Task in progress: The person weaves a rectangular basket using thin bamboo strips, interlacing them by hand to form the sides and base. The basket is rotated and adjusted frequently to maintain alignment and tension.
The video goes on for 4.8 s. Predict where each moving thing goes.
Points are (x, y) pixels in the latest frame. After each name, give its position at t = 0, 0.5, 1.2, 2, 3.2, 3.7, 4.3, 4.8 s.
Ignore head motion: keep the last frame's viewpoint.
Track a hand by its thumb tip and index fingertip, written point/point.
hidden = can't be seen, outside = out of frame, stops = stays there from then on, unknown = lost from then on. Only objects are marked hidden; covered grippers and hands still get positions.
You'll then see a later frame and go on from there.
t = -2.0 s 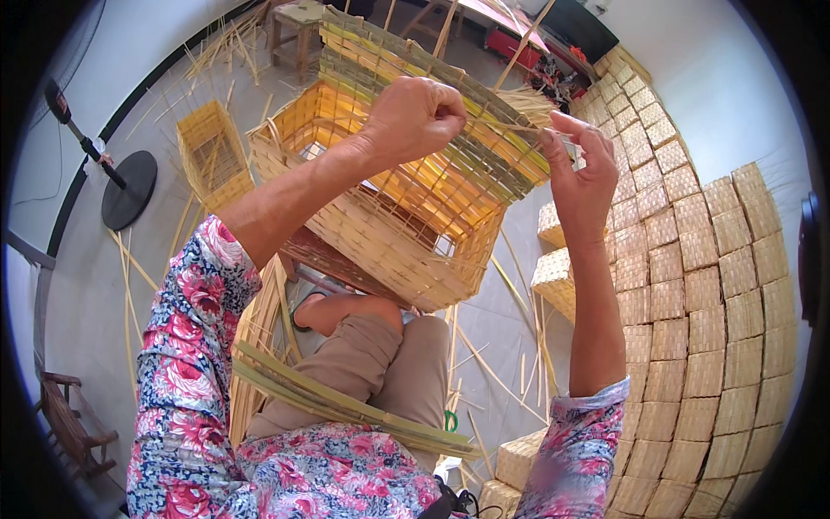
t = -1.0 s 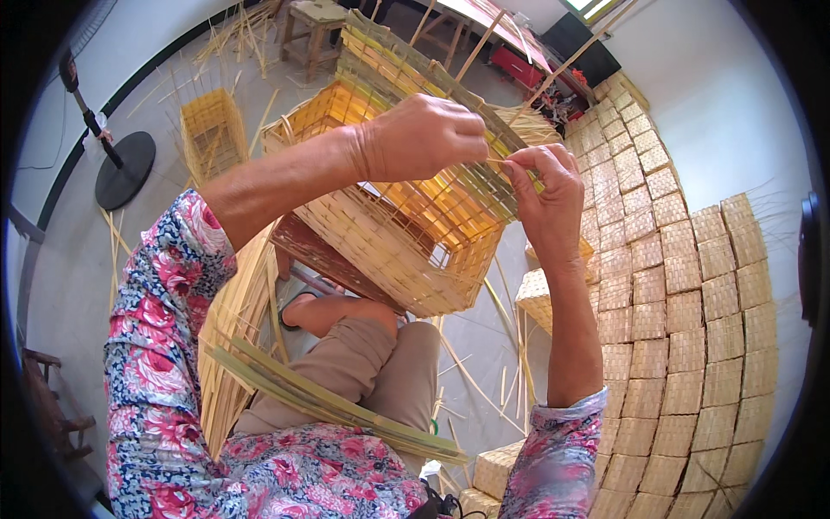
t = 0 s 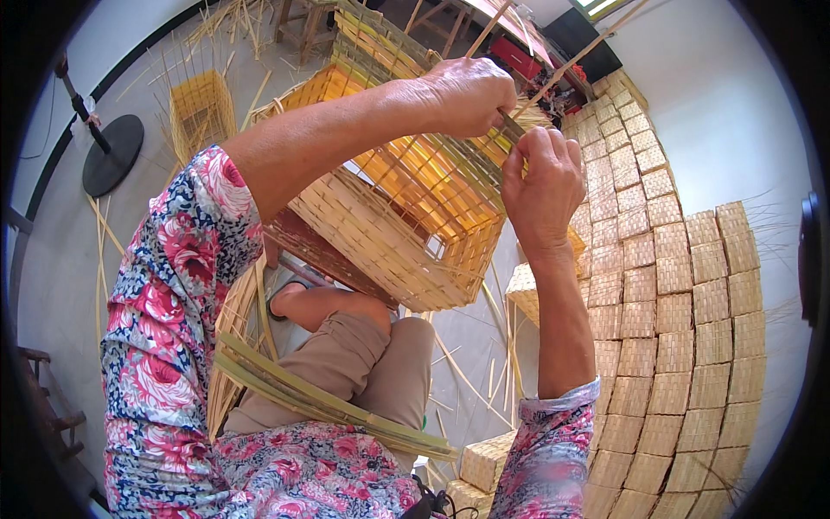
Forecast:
woven bamboo basket with green-striped lid: (405, 175) (400, 179) (406, 165) (411, 174) (389, 176) (393, 172) (399, 174) (388, 175)
left hand: (499, 119)/(495, 112) (497, 123)/(488, 118) (400, 131)/(405, 121) (475, 91)/(484, 88) (400, 97)/(396, 87) (394, 93)/(390, 85) (391, 105)/(400, 90) (396, 119)/(402, 107)
right hand: (517, 149)/(524, 150) (513, 147)/(513, 143) (473, 99)/(486, 75) (486, 100)/(475, 97) (439, 99)/(441, 88) (439, 103)/(424, 87) (431, 111)/(424, 97) (429, 117)/(439, 116)

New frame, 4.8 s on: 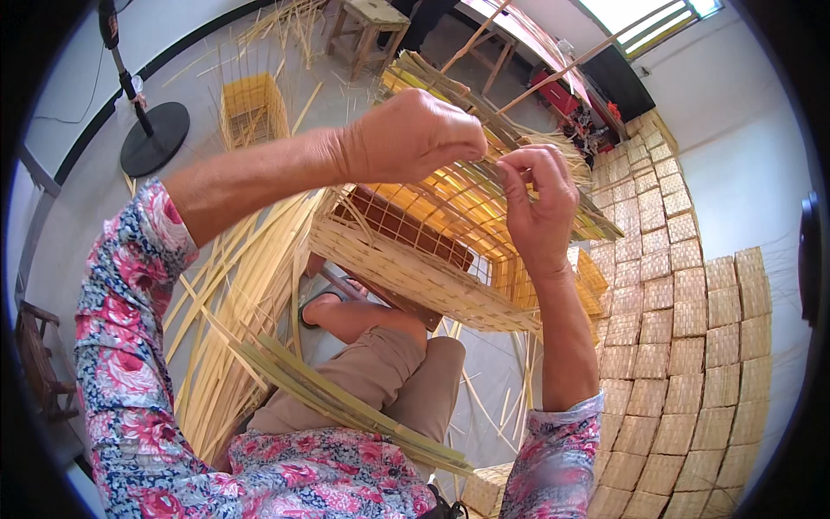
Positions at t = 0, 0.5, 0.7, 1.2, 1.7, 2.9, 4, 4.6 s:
woven bamboo basket with green-striped lid: (454, 214) (450, 214) (447, 213) (446, 207) (444, 208) (440, 205) (413, 216) (410, 208)
left hand: (466, 163)/(473, 152) (474, 149)/(470, 142) (478, 112)/(474, 112) (492, 96)/(486, 90) (480, 105)/(474, 109) (484, 107)/(470, 111) (428, 124)/(432, 117) (426, 107)/(432, 110)
right hand: (496, 165)/(505, 165) (504, 161)/(509, 163) (502, 161)/(509, 162) (502, 152)/(509, 150) (508, 141)/(514, 144) (519, 147)/(530, 144) (469, 130)/(467, 120) (456, 109)/(440, 92)

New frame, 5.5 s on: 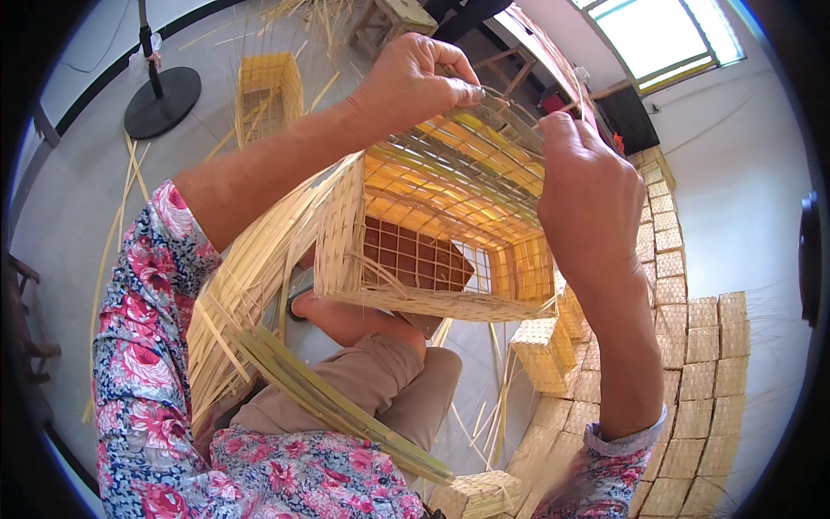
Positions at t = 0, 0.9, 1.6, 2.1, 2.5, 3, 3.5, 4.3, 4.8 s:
woven bamboo basket with green-striped lid: (447, 208) (456, 205) (456, 216) (463, 215) (457, 212) (464, 216) (460, 218) (465, 211) (472, 213)
left hand: (476, 96)/(474, 97) (464, 110)/(466, 94) (498, 185)/(512, 174) (504, 174)/(515, 155) (501, 175)/(507, 166) (525, 170)/(515, 158) (513, 186)/(511, 174) (504, 134)/(493, 124) (490, 122)/(484, 115)
right hand: (545, 150)/(548, 140) (515, 179)/(507, 172) (512, 193)/(504, 188) (519, 207)/(514, 186) (537, 205)/(533, 180) (542, 194)/(555, 170) (513, 156)/(534, 169) (514, 144)/(529, 159) (509, 146)/(525, 164)

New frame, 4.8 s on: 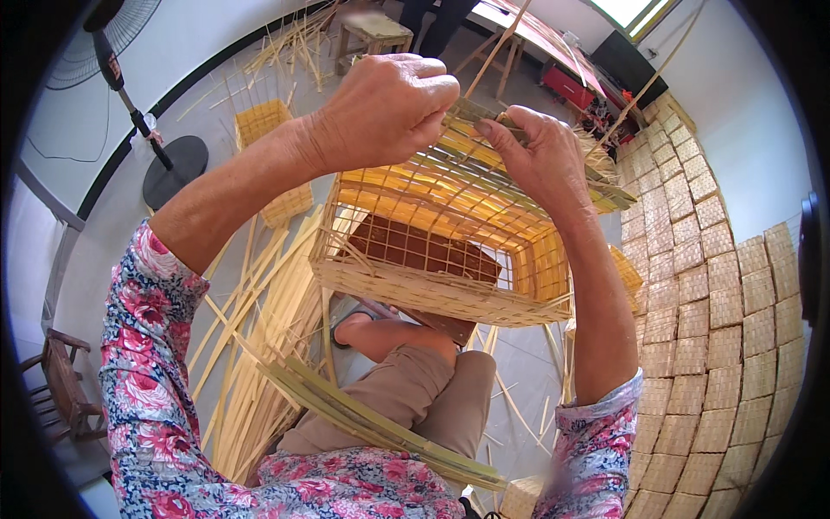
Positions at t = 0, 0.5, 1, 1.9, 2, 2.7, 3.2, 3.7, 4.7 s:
woven bamboo basket with green-striped lid: (454, 208) (453, 203) (451, 205) (454, 198) (452, 197) (434, 184) (465, 183) (457, 174) (442, 215)
left hand: (439, 108)/(426, 104) (440, 112)/(432, 103) (434, 110)/(451, 77) (368, 138)/(354, 103) (378, 141)/(376, 116) (440, 332)/(450, 290) (488, 338)/(528, 308) (338, 140)/(337, 131) (362, 226)/(373, 176)
right hand: (475, 126)/(504, 140) (476, 125)/(501, 137) (476, 123)/(500, 135) (427, 332)/(421, 316) (424, 332)/(422, 312) (522, 258)/(521, 239) (569, 272)/(557, 262) (540, 273)/(547, 242) (471, 159)/(472, 155)

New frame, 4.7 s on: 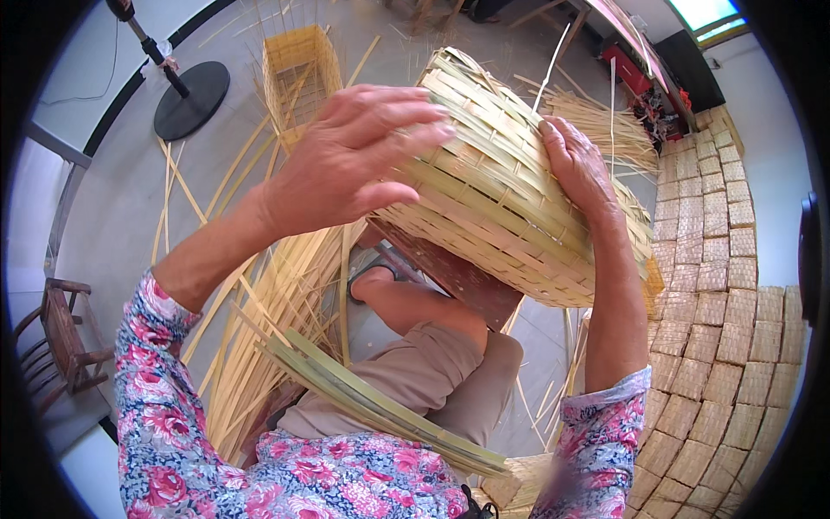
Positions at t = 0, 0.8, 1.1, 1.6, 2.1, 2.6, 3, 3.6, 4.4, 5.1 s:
woven bamboo basket with green-striped lid: (499, 182) (507, 191) (517, 197) (518, 197) (514, 197) (516, 193) (513, 192) (513, 193) (468, 180) (468, 184)
left hand: (414, 186)/(442, 126) (415, 206)/(450, 163) (471, 257)/(522, 185) (467, 231)/(513, 181) (493, 245)/(538, 206) (498, 259)/(560, 224) (512, 244)/(550, 219) (498, 247)/(550, 218) (476, 263)/(526, 225) (511, 296)/(553, 278)
right hand: (548, 127)/(544, 121) (537, 134)/(541, 123) (537, 132)/(539, 129) (527, 127)/(533, 128) (527, 128)/(534, 127) (528, 126)/(535, 127) (526, 123)/(535, 124) (530, 122)/(543, 113) (571, 170)/(569, 149) (564, 177)/(564, 151)

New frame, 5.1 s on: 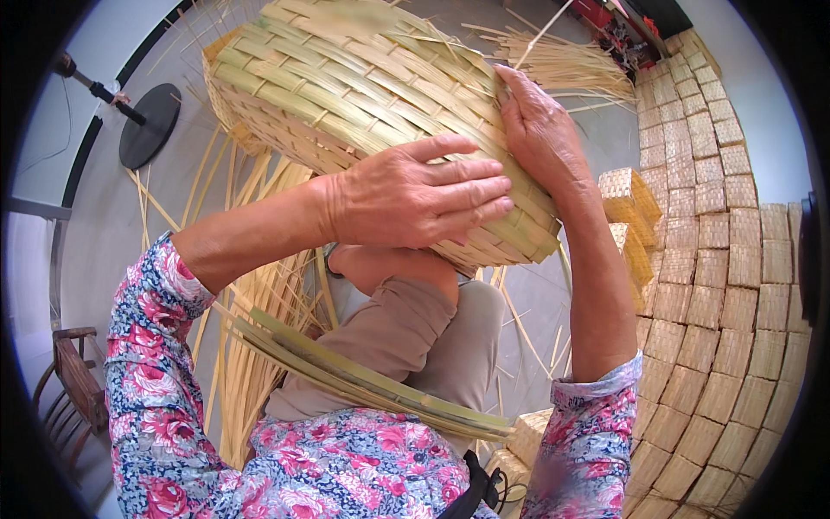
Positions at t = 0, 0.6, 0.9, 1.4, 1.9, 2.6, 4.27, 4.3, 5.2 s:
woven bamboo basket with green-striped lid: (396, 123) (397, 122) (396, 119) (395, 124) (391, 126) (410, 105) (395, 93) (393, 93) (467, 113)
left hand: (465, 230)/(507, 201) (470, 239)/(512, 215) (486, 247)/(519, 225) (509, 257)/(536, 245) (501, 265)/(523, 257) (468, 259)/(503, 241) (322, 173)/(339, 141) (329, 174)/(349, 143) (456, 199)/(471, 193)
right hand: (507, 96)/(503, 71) (504, 93)/(504, 67) (500, 89)/(500, 65) (499, 90)/(501, 67) (501, 89)/(503, 65) (517, 87)/(518, 79) (482, 146)/(480, 122) (481, 145)/(478, 121) (509, 146)/(512, 146)

